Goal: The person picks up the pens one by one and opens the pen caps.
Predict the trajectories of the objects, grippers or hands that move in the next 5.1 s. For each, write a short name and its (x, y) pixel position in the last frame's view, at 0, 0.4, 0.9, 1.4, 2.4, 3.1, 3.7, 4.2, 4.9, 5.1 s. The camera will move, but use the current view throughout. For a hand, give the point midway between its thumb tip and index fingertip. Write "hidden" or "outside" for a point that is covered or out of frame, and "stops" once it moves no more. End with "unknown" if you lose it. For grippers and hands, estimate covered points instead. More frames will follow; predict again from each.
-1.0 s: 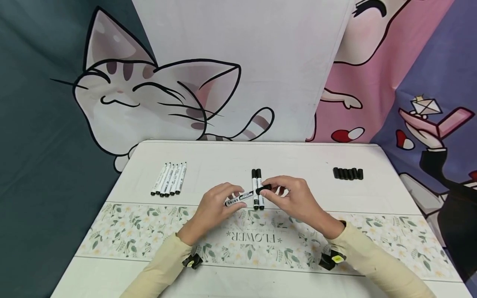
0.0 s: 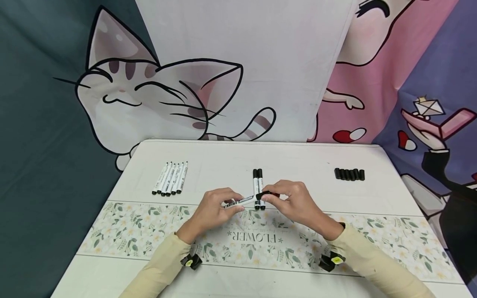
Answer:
white marker pen: (241, 201) (242, 201) (245, 200) (236, 191) (186, 168) (161, 167) (158, 173) stops
black pen cap: (263, 195) (264, 194) (268, 191) (278, 187) (291, 176) (300, 172) (309, 168) (317, 167) (332, 165) (336, 163)
left hand: (244, 206) (245, 205) (243, 206) (232, 199) (181, 176) (156, 170) (151, 176) stops
right hand: (261, 198) (262, 197) (266, 193) (278, 189) (293, 179) (302, 176) (311, 172) (319, 169) (334, 168) (339, 166)

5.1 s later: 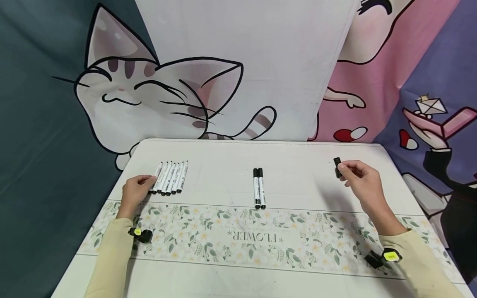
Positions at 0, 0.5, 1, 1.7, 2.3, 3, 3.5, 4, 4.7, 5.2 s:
black pen cap: (338, 163) (352, 162) (364, 163) (369, 170) (368, 175) stops
left hand: (150, 177) (152, 172) (171, 172) (194, 179) (212, 184) (243, 181) (255, 187) (257, 189) (256, 189) (251, 187)
right hand: (340, 165) (355, 164) (367, 165) (373, 171) (377, 172) (352, 160) (317, 170) (299, 182) (289, 183) (282, 181)

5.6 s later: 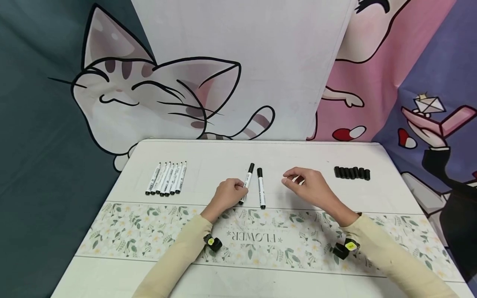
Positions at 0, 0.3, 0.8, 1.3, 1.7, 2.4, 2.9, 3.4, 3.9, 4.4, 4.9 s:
white marker pen: (247, 185) (243, 180) (242, 184) (240, 194) (243, 197) (241, 197) (241, 200) (243, 202) (243, 202) (243, 201) (226, 190)
black pen cap: (251, 168) (251, 164) (258, 171) (262, 184) (264, 189) (262, 188) (263, 193) (264, 195) (265, 195) (268, 193) (281, 185)
left hand: (245, 189) (241, 185) (240, 189) (240, 196) (242, 199) (245, 199) (246, 203) (247, 205) (247, 204) (244, 204) (225, 195)
right hand: (283, 180) (283, 178) (279, 172) (267, 182) (262, 191) (260, 189) (261, 197) (262, 199) (263, 199) (267, 197) (280, 188)

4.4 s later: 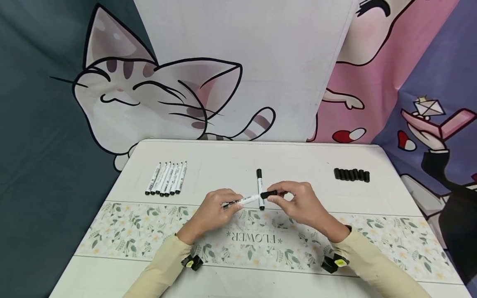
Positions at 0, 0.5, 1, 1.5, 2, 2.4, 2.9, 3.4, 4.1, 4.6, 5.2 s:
white marker pen: (243, 201) (226, 190) (203, 176) (176, 166) (155, 166) (149, 169) (151, 173) (152, 174) (151, 178) stops
black pen cap: (268, 194) (281, 186) (292, 181) (305, 173) (316, 170) (326, 169) (342, 167) (354, 164) (366, 160) (373, 163) (375, 172)
left hand: (244, 204) (225, 195) (200, 182) (171, 171) (151, 171) (143, 174) (144, 177) (146, 178) (150, 171) (182, 175) (203, 186)
right hand: (267, 198) (280, 189) (293, 183) (305, 175) (319, 173) (329, 173) (345, 169) (358, 166) (369, 162) (377, 165) (380, 173)

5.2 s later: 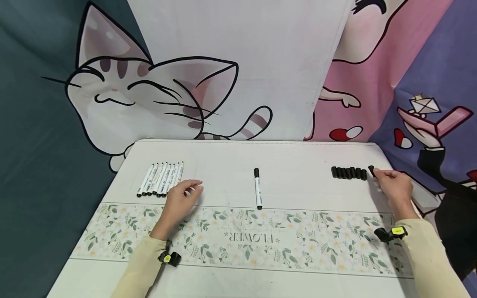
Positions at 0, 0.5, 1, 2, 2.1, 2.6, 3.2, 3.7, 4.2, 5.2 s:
white marker pen: (258, 191) (258, 191) (258, 191) (258, 191) (258, 191) (258, 190) (257, 189) (251, 188) (247, 189) (246, 195)
black pen cap: (256, 173) (256, 173) (256, 173) (256, 173) (256, 173) (256, 173) (262, 173) (265, 177) (269, 179) (267, 190)
left hand: (200, 186) (208, 189) (223, 183) (257, 187) (259, 187) (260, 191) (255, 190) (250, 191) (249, 190) (249, 197)
right hand: (377, 172) (378, 174) (376, 167) (305, 174) (301, 175) (284, 183) (279, 181) (283, 181) (278, 178) (265, 194)

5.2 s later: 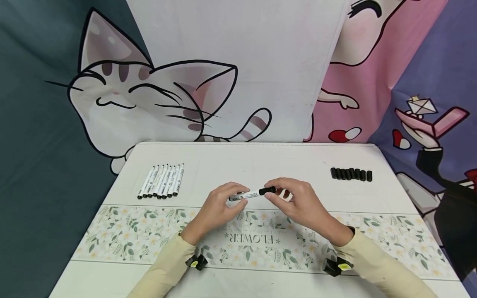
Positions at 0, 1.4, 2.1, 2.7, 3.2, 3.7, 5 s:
white marker pen: (245, 195) (245, 203) (234, 196) (205, 177) (178, 167) (153, 165) (142, 179)
black pen cap: (267, 190) (266, 196) (273, 189) (284, 182) (295, 176) (303, 173) (327, 172)
left hand: (248, 197) (249, 206) (235, 201) (203, 181) (174, 172) (149, 169) (137, 181)
right hand: (265, 194) (264, 199) (272, 193) (284, 185) (295, 179) (304, 176) (329, 174)

